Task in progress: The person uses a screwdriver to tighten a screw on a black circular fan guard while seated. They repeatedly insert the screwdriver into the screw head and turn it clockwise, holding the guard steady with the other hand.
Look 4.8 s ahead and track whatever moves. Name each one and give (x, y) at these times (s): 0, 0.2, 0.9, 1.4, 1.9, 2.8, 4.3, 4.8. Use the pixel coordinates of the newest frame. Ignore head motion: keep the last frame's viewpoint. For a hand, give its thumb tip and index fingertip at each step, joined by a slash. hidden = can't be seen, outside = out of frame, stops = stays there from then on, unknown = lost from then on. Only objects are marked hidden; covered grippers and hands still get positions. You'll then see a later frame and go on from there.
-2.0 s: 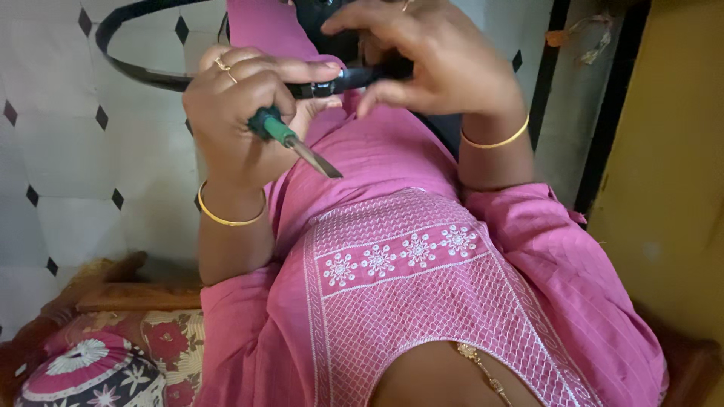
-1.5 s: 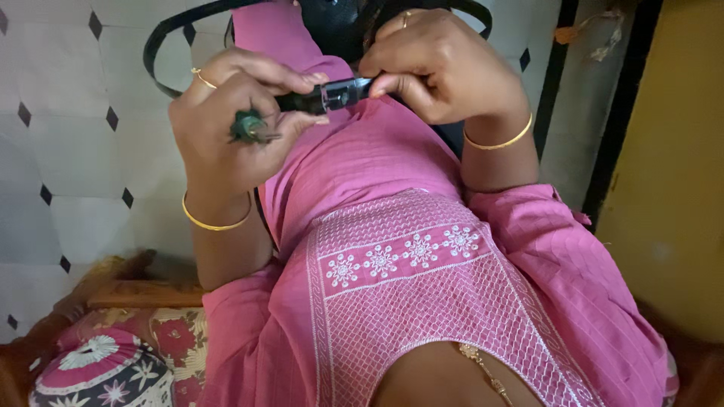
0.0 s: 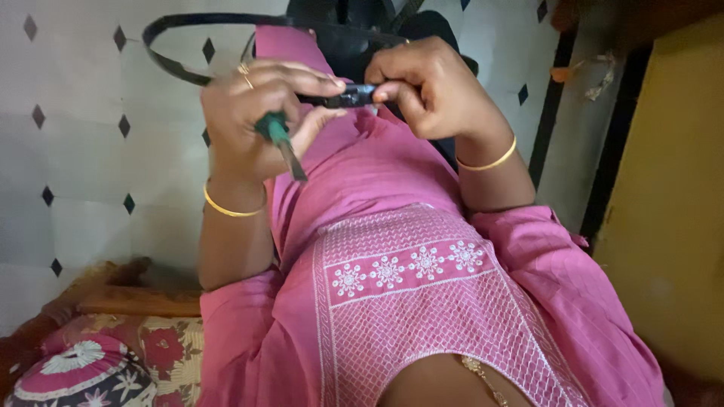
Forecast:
green-handled flat screwdriver: (277, 132) (265, 120) (262, 103) (278, 107) (281, 92) (269, 92) (258, 47) (245, 55)
black circular fan guard ring: (321, 99) (316, 98) (313, 88) (338, 93) (339, 95) (317, 89) (321, 88) (339, 84)
left hand: (346, 111)/(286, 131) (336, 106)/(275, 123) (334, 93)/(282, 105) (337, 96)/(300, 102) (341, 108)/(307, 94) (354, 119)/(300, 79) (293, 88)/(262, 95) (316, 86)/(263, 97)
right hand: (390, 89)/(381, 93) (373, 91)/(377, 93) (359, 105)/(344, 60) (346, 130)/(333, 66) (348, 115)/(332, 61) (364, 97)/(352, 75) (349, 104)/(342, 60) (372, 99)/(378, 66)

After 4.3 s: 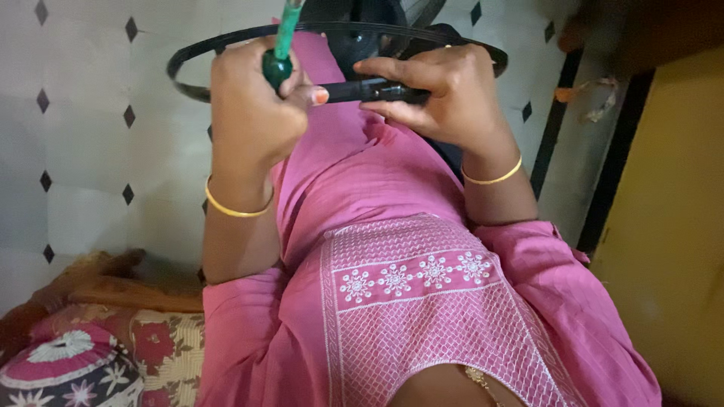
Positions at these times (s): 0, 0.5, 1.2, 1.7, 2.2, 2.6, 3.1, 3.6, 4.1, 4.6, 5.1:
green-handled flat screwdriver: (282, 47) (272, 54) (329, 129) (327, 128) (331, 120) (331, 116) (337, 121) (343, 130) (148, 146) (207, 108) (207, 120)
black circular fan guard ring: (339, 92) (358, 89) (342, 67) (342, 77) (346, 76) (349, 75) (351, 73) (351, 73) (313, 78) (233, 79) (250, 75)
left hand: (311, 90)/(282, 94) (338, 90)/(287, 96) (325, 154)/(311, 127) (316, 148)/(306, 122) (321, 144)/(313, 114) (314, 137)/(311, 109) (317, 136)/(325, 132) (331, 153)/(317, 134) (219, 128)/(197, 136) (259, 93)/(252, 94) (278, 83)/(253, 97)
right hand: (366, 110)/(363, 66) (388, 106)/(397, 75) (405, 85)/(415, 60) (402, 93)/(415, 65) (407, 92)/(415, 68) (405, 90)/(416, 69) (410, 88)/(416, 64) (409, 97)/(421, 67) (379, 96)/(391, 71) (310, 110)/(326, 106) (308, 108)/(322, 115)

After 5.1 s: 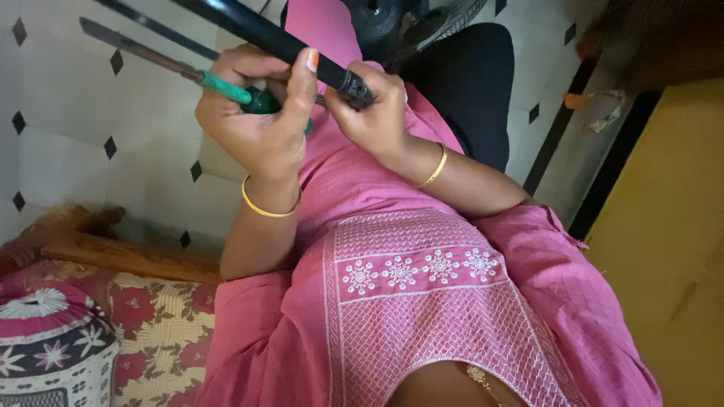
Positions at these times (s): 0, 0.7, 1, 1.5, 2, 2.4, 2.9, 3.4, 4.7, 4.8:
green-handled flat screwdriver: (224, 88) (200, 114) (231, 118) (300, 70) (319, 73) (323, 69) (314, 74) (308, 78) (301, 78) (307, 78)
black circular fan guard ring: (271, 40) (252, 80) (272, 83) (334, 46) (356, 60) (352, 60) (348, 69) (346, 71) (335, 61) (333, 50)
left hand: (308, 54)/(277, 67) (296, 92)/(260, 81) (323, 105)/(304, 99) (346, 71)/(338, 65) (374, 85)/(353, 54) (364, 76)/(357, 79) (370, 80)/(350, 82) (379, 87)/(352, 89) (361, 77)/(351, 59) (366, 87)/(357, 54)
right hand: (329, 83)/(344, 93) (349, 95)/(372, 85) (364, 89)/(392, 83) (374, 89)/(427, 18) (433, 106)/(450, 22) (433, 102)/(426, 38) (436, 84)/(454, 19) (442, 81)/(448, 41) (420, 72)/(446, 51) (420, 66)/(445, 47)

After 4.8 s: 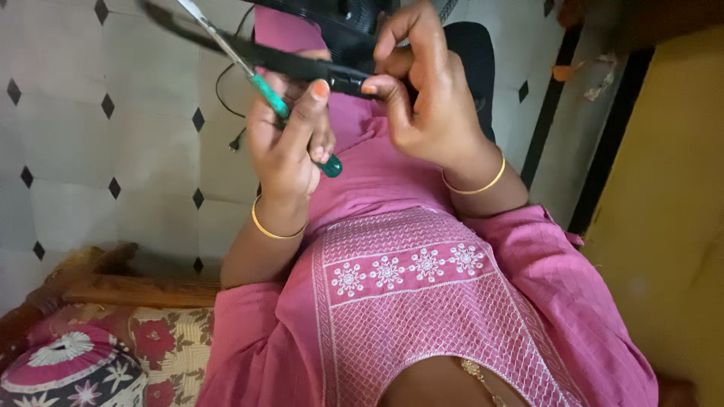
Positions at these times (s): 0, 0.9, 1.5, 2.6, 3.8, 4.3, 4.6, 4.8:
green-handled flat screwdriver: (269, 95) (251, 112) (282, 133) (297, 150) (285, 155) (341, 132) (345, 131) (348, 128)
black circular fan guard ring: (290, 66) (268, 74) (278, 82) (273, 87) (270, 118) (310, 101) (316, 99) (323, 96)
left hand: (324, 96)/(316, 67) (295, 92)/(317, 80) (329, 100)/(338, 84) (361, 122)/(338, 79) (359, 136)/(348, 111) (398, 125)/(398, 102) (404, 127)/(400, 109) (405, 129)/(402, 112)
right hand: (377, 71)/(394, 51) (355, 84)/(365, 65) (374, 65)/(373, 22) (375, 51)/(374, 43) (377, 59)/(375, 53) (416, 65)/(409, 71) (464, 44)/(443, 66) (453, 89)/(441, 72)

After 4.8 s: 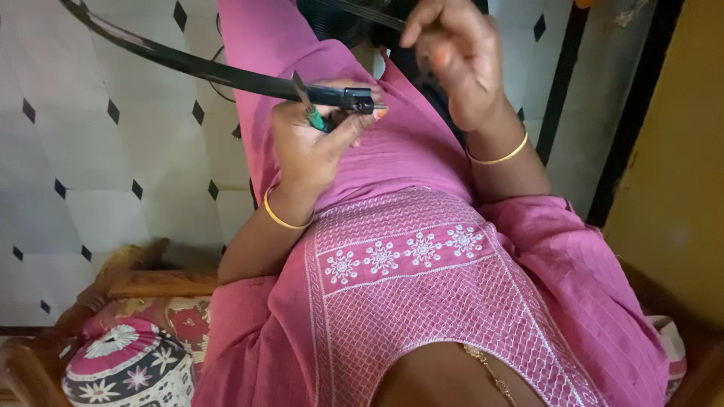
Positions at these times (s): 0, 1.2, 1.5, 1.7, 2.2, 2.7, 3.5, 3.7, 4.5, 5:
green-handled flat screwdriver: (316, 118) (313, 109) (302, 112) (299, 109) (310, 105) (304, 106) (284, 130) (283, 124) (280, 131) (287, 134)
black circular fan guard ring: (281, 88) (276, 84) (272, 87) (280, 85) (275, 74) (270, 82) (288, 81) (284, 79) (320, 78) (328, 79)
left hand: (377, 111)/(372, 92) (359, 118)/(364, 101) (321, 99)/(355, 96) (321, 81)/(358, 87) (319, 63)/(359, 73) (315, 82)/(343, 84) (290, 88)/(319, 51) (293, 77)/(313, 44) (289, 87)/(303, 60) (294, 92)/(310, 61)
right hand: (418, 61)/(409, 41) (358, 94)/(351, 67) (350, 104)/(347, 75) (350, 106)/(344, 74) (346, 104)/(337, 68) (358, 91)/(351, 71) (352, 104)/(350, 67) (346, 105)/(342, 61) (383, 72)/(372, 56) (386, 73)/(374, 60)

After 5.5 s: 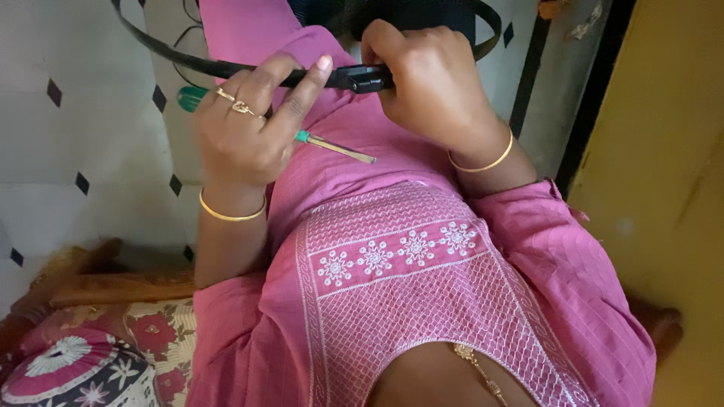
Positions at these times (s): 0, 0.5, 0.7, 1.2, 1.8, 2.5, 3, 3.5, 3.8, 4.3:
green-handled flat screwdriver: (294, 133) (289, 141) (293, 144) (282, 131) (152, 115) (139, 138) (157, 153) (241, 178) (299, 173) (330, 161)
black circular fan guard ring: (337, 78) (335, 86) (341, 92) (349, 97) (216, 64) (158, 98) (150, 128) (179, 137) (335, 128) (361, 112)
left hand: (301, 89)/(326, 55) (311, 103)/(324, 65) (324, 106)/(328, 73) (319, 101)/(332, 70) (281, 171)/(269, 175) (267, 155)/(256, 124) (270, 131)/(270, 108) (281, 138)/(296, 109) (326, 131)/(332, 96) (347, 116)/(368, 107)
right hand: (382, 67)/(375, 57) (378, 78)/(374, 64) (377, 83)/(368, 67) (351, 99)/(340, 76) (284, 158)/(281, 116) (301, 141)/(283, 115) (312, 135)/(290, 112) (327, 137)/(312, 101) (363, 120)/(351, 78) (407, 93)/(397, 36)

